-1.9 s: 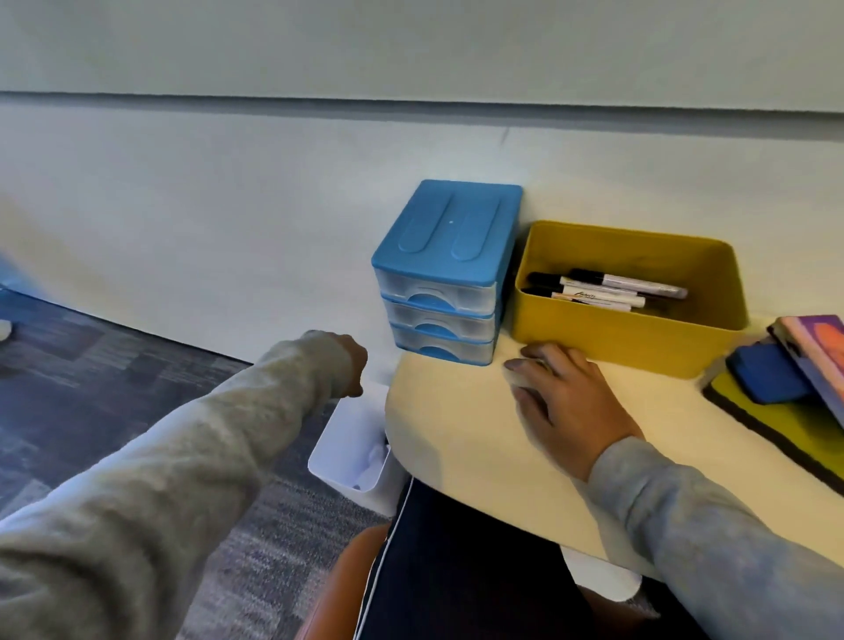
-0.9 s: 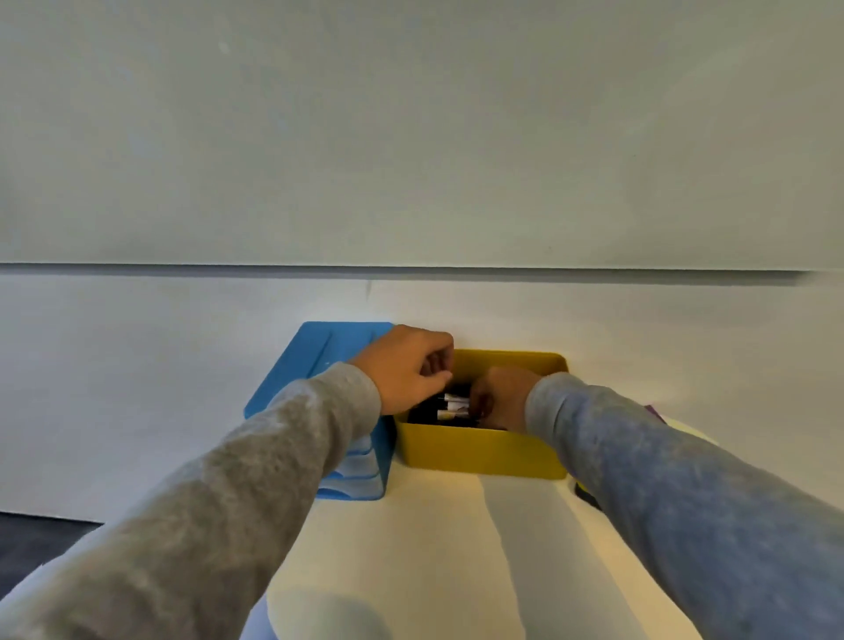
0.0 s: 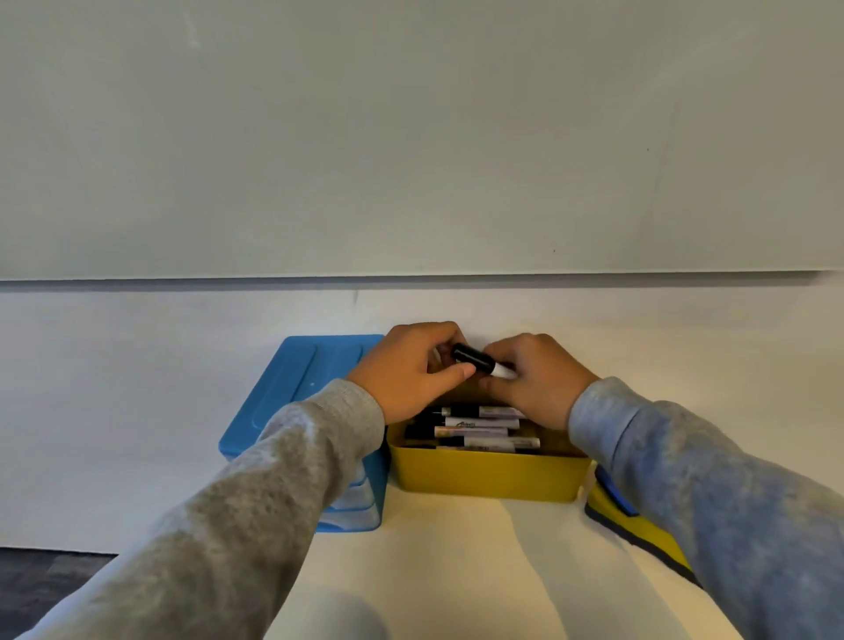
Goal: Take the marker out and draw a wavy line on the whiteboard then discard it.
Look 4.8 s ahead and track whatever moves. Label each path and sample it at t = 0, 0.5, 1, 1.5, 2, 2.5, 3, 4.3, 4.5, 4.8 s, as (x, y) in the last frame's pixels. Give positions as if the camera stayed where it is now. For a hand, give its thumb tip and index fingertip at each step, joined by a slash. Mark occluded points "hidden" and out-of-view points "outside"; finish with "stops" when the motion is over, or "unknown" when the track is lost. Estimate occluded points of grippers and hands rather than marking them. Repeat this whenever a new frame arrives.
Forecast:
white whiteboard marker with black tip: (498, 369) (512, 348) (558, 314) (598, 319) (722, 269) (673, 185) outside outside outside outside
black marker cap: (472, 358) (485, 335) (513, 302) (564, 312) (511, 205) (451, 83) outside outside outside outside
left hand: (472, 361)/(466, 357) (506, 335)/(482, 353) (537, 304)/(513, 323) (575, 317)/(530, 333) (456, 255)/(409, 307) (494, 78)/(448, 117) outside outside outside outside
right hand: (478, 377)/(477, 378) (497, 352)/(494, 348) (559, 324)/(545, 312) (609, 320)/(596, 312) (733, 283)/(710, 273) (655, 187)/(665, 169) outside outside outside outside

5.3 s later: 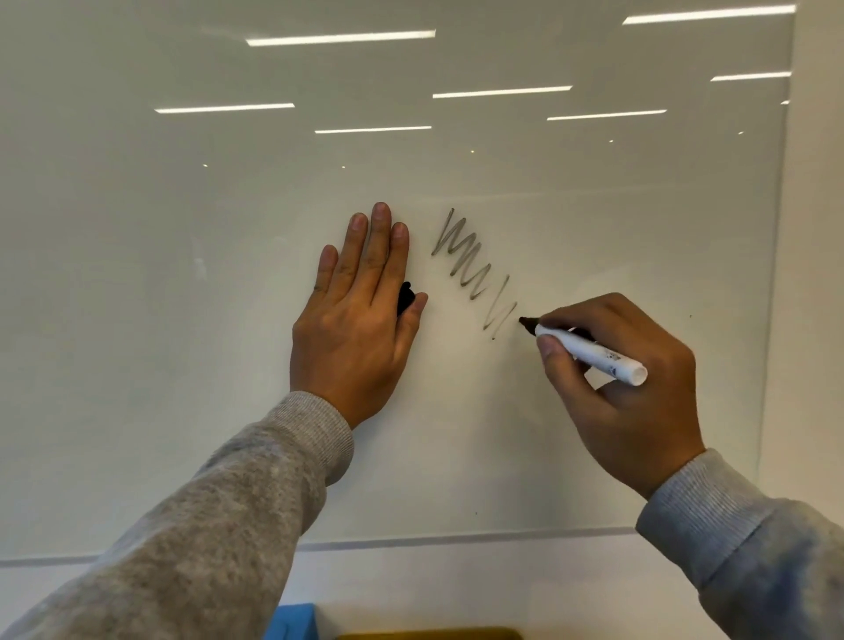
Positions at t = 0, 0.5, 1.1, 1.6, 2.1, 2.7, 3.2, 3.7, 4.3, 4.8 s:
white whiteboard marker with black tip: (584, 351) (594, 374) (587, 456) (634, 387) (631, 461) (643, 449) (621, 632) outside outside outside
black marker cap: (405, 297) (405, 299) (400, 303) (396, 339) (398, 344) (398, 355) (385, 577) outside outside outside
left hand: (411, 292)/(389, 226) (411, 293)/(389, 227) (408, 297)/(387, 231) (405, 336)/(390, 268) (408, 340)/(389, 272) (409, 354)/(389, 286) (411, 587)/(421, 538) outside outside outside
right hand: (542, 341)/(539, 325) (552, 360)/(546, 353) (556, 431)/(544, 423) (595, 371)/(591, 369) (594, 444)/(586, 440) (602, 446)/(608, 422) outside/(630, 542) outside outside outside

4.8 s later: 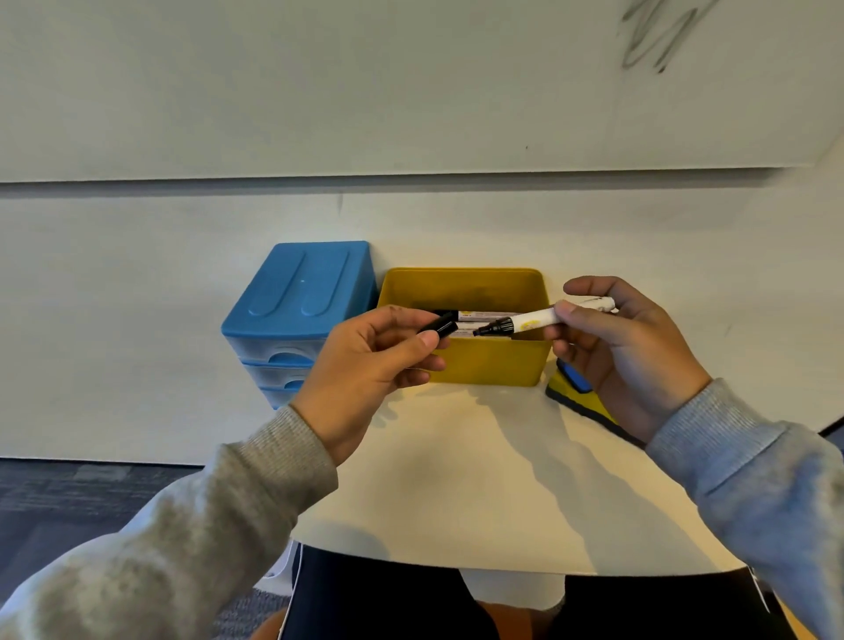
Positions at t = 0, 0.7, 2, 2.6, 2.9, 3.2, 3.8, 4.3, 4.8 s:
white whiteboard marker with black tip: (545, 318) (518, 324) (296, 381) (220, 511) (239, 492) (261, 504) hidden hidden hidden
black marker cap: (439, 327) (464, 335) (247, 344) (248, 472) (257, 464) (267, 478) hidden hidden hidden
black Pilot marker cap: (446, 314) (446, 314) (446, 314) (446, 314) (446, 314) (446, 314) (446, 314) (446, 314) (451, 296)
left hand: (429, 338)/(438, 319) (441, 339)/(459, 327) (271, 344)/(288, 351) (252, 485)/(241, 486) (249, 486)/(251, 478) (269, 493)/(247, 470) (276, 467)/(271, 458) (357, 401)/(350, 413) (438, 305)/(441, 302)
right hand: (556, 309)/(559, 285) (547, 319)/(534, 302) (360, 409)/(346, 409) (354, 445)/(347, 433) (356, 439)/(345, 432) (355, 439)/(346, 432) (357, 440)/(347, 435) (441, 349)/(431, 351) (495, 317)/(484, 309)

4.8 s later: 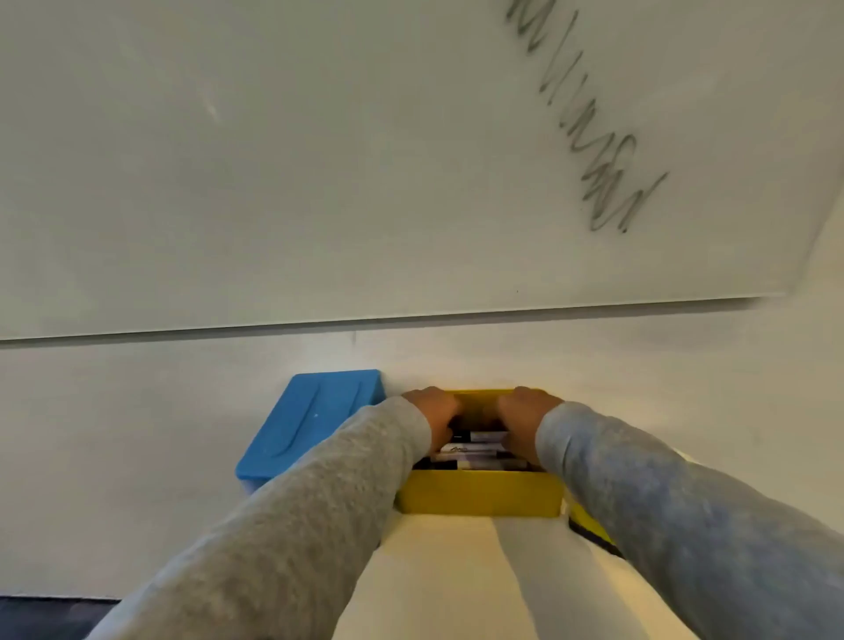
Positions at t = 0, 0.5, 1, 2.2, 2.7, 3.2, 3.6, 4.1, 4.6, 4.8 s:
Pilot marker with orange stripe: (485, 437) (489, 438) (497, 378) (627, 285) (570, 285) (565, 116) outside outside (529, 31) (531, 27)
black Pilot marker cap: (461, 422) (465, 402) (471, 379) (568, 306) (468, 263) (377, 116) (399, 100) (409, 113) stops
left hand: (449, 429)/(452, 424) (460, 436)/(465, 427) (485, 385)/(469, 376) (600, 303)/(545, 353) (493, 258)/(458, 293) (401, 93)/(375, 148) (414, 86)/(395, 1) (416, 105)/(386, 14) stops
right hand: (507, 439)/(496, 430) (511, 444)/(503, 439) (503, 383)/(505, 378) (597, 267)/(596, 280) (575, 296)/(565, 283) (538, 117)/(548, 123) outside outside (477, 38)/(485, 9) (485, 31)/(487, 3)

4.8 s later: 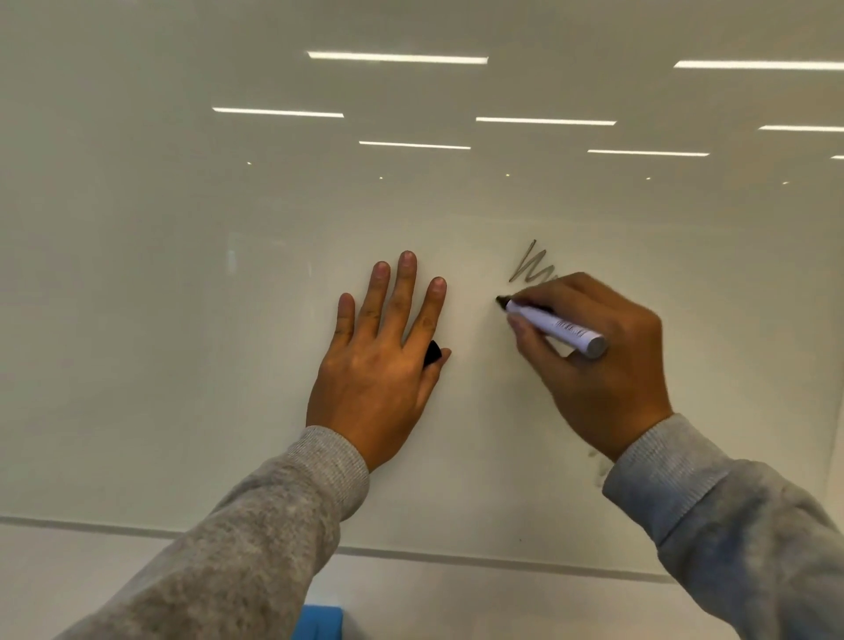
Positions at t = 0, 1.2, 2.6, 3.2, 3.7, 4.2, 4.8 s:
Pilot marker with orange stripe: (553, 326) (598, 423) (627, 447) outside outside outside outside
black Pilot marker cap: (431, 352) (428, 360) (414, 394) outside outside outside outside
left hand: (439, 350)/(425, 280) (437, 355)/(423, 286) (428, 396)/(426, 321) outside/(437, 622) outside outside outside
right hand: (512, 318)/(514, 298) (553, 415)/(553, 392) (575, 449)/(612, 426) outside/(643, 604) outside outside outside

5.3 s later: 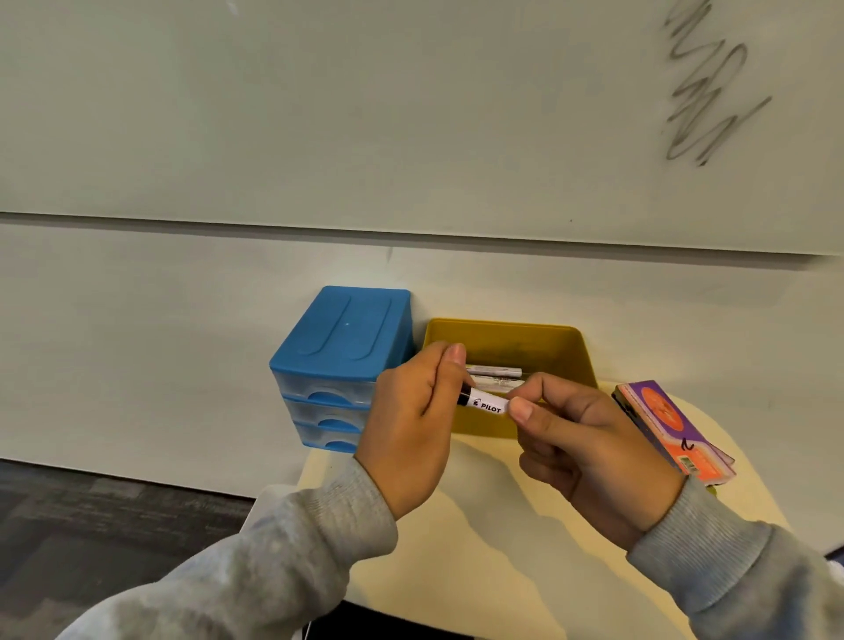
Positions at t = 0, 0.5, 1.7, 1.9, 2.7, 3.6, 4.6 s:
Pilot marker with orange stripe: (501, 406) (370, 442) (259, 537) hidden hidden hidden hidden
black Pilot marker cap: (462, 395) (365, 390) (272, 512) hidden hidden hidden hidden
black-capped marker with orange label: hidden hidden (475, 370) (475, 370) (475, 370) (489, 369) (526, 278)
left hand: (464, 351)/(484, 386) (383, 407)/(385, 433) (253, 541)/(242, 513) (263, 507)/(256, 484) (291, 318)/(323, 334) (452, 347)/(451, 322) (509, 320)/(508, 293)
right hand: (504, 412)/(508, 427) (393, 464)/(386, 460) (382, 497)/(379, 479) (380, 496)/(378, 478) (437, 452)/(430, 456) (507, 385)/(504, 372) (530, 262)/(533, 259)

